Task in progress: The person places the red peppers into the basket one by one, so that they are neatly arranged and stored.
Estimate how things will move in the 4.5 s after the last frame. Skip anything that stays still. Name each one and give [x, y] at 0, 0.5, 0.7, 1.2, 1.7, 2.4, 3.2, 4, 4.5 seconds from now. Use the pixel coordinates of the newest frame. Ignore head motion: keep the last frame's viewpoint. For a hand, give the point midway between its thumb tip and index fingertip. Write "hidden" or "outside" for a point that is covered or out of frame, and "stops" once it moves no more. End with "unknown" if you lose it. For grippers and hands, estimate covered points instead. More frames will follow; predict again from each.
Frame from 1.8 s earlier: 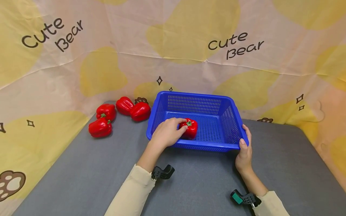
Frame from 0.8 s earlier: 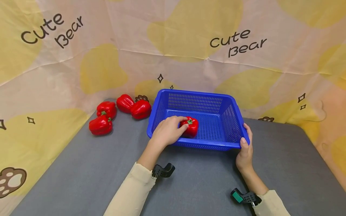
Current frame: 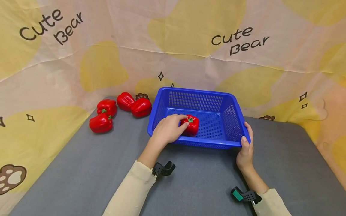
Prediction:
left hand: [186, 121] [186, 120] [186, 120] [186, 120] [186, 121] [185, 122] [141, 101] [146, 107] [145, 106]

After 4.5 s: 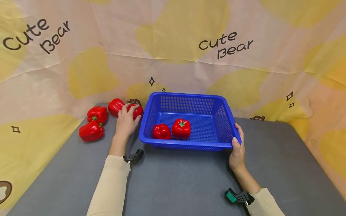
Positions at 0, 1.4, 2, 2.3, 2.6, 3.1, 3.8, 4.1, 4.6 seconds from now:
red bell pepper: [135, 112] [130, 108] [135, 102] [141, 102] [158, 97] [174, 99] [190, 113] [191, 113] [201, 117]
left hand: [137, 111] [128, 103] [133, 94] [138, 94] [155, 89] [172, 91] [191, 106] [192, 107] [200, 113]

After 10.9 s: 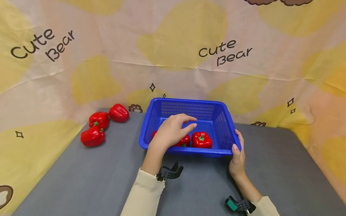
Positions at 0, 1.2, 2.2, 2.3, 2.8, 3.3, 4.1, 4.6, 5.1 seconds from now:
red bell pepper: [92, 137] [92, 137] [98, 139] [99, 140] [105, 141] [106, 141] [108, 133] [115, 130] [118, 130]
left hand: [195, 125] [107, 130] [101, 137] [103, 137] [109, 142] [110, 139] [107, 125] [114, 122] [117, 122]

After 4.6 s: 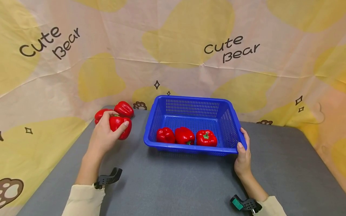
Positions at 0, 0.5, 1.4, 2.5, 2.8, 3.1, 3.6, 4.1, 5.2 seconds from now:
red bell pepper: [120, 127] [123, 127] [135, 122] [160, 107] [167, 112] [173, 115] [173, 116] [172, 119] [170, 122]
left hand: [119, 119] [122, 120] [136, 115] [160, 104] [168, 103] [175, 108] [177, 113] [176, 118] [174, 121]

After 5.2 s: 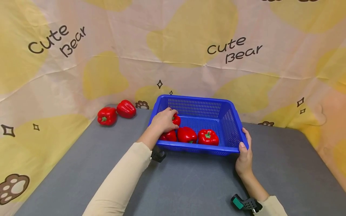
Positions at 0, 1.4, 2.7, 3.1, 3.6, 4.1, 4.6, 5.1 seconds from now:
red bell pepper: [107, 116] [107, 116] [109, 117] [111, 122] [115, 124] [116, 125] [115, 115] [134, 103]
left hand: [176, 120] [136, 96] [107, 115] [109, 120] [114, 123] [115, 124] [111, 113] [129, 98]

